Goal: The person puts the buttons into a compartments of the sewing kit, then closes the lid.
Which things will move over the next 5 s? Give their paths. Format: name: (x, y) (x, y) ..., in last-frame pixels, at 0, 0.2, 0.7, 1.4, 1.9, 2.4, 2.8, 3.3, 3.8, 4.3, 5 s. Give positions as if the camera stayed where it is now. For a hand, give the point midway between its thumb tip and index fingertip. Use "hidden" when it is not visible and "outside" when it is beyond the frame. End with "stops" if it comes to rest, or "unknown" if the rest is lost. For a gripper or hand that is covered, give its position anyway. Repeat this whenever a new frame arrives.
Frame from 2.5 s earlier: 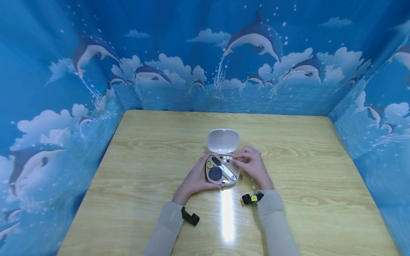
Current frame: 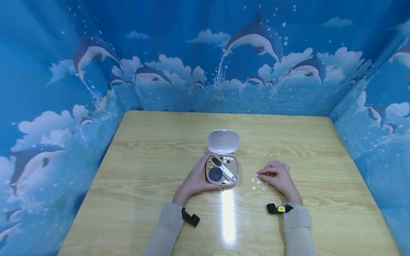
small white button: (258, 175) (257, 174) (258, 175) (258, 172) (258, 170) (254, 166) (248, 162) (241, 160) (234, 160) stops
right hand: (258, 176) (258, 176) (259, 175) (259, 173) (259, 171) (255, 167) (249, 163) (242, 161) (234, 162) stops

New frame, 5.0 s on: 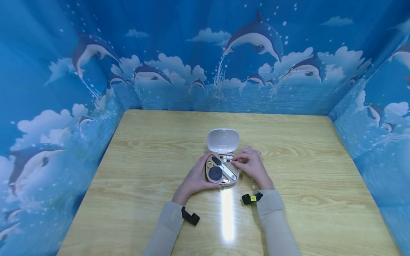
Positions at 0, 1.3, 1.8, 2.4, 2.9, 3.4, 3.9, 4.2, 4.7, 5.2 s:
small cream button: (253, 179) (253, 179) (253, 179) (253, 179) (252, 178) (253, 177) (253, 177) (251, 175) (248, 170) (243, 165)
right hand: (232, 162) (251, 163) (256, 170) (253, 178) (253, 179) (254, 179) (254, 178) (253, 176) (250, 171) (245, 166)

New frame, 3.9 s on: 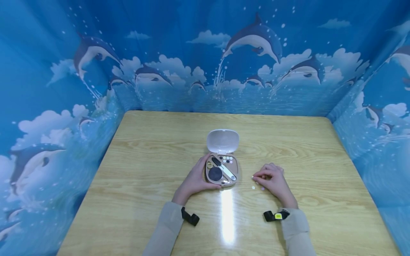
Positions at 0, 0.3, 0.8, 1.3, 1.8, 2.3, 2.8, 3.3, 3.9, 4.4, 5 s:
small cream button: (252, 177) (251, 175) (248, 170) (243, 166) (236, 162) (229, 163) stops
right hand: (253, 178) (253, 177) (250, 172) (245, 167) (237, 163) (229, 165) (228, 165) (228, 165) (235, 161) (245, 163) (256, 170)

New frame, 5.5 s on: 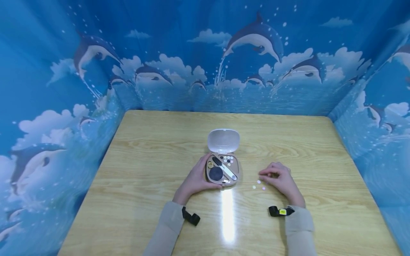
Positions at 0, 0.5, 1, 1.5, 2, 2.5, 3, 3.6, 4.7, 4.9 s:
small white button: (259, 182) (259, 182) (259, 182) (259, 182) (258, 181) (258, 179) (258, 178) (259, 177) (245, 164) (242, 163)
right hand: (260, 176) (260, 178) (261, 178) (262, 180) (258, 181) (259, 180) (259, 178) (259, 179) (246, 166) (243, 164)

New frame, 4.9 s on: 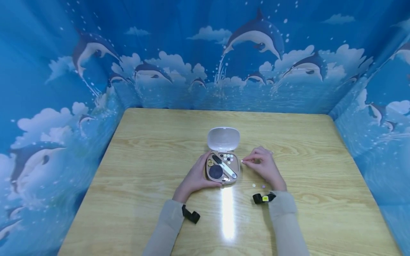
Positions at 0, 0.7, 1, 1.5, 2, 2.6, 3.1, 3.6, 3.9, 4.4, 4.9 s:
right hand: (243, 162) (235, 160) (234, 160) (233, 160) (234, 160) (243, 156) (259, 161) (269, 171) (269, 178) stops

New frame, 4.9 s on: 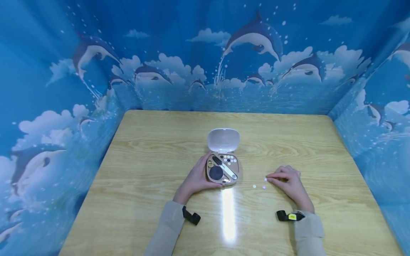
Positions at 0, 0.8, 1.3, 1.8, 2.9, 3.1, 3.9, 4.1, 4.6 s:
small pale pink button: (265, 180) (264, 178) (264, 178) (265, 177) (258, 169) (254, 166) (238, 162) (234, 162) (232, 162)
right hand: (268, 180) (266, 180) (266, 180) (266, 179) (260, 170) (256, 167) (238, 163) (235, 163) (233, 164)

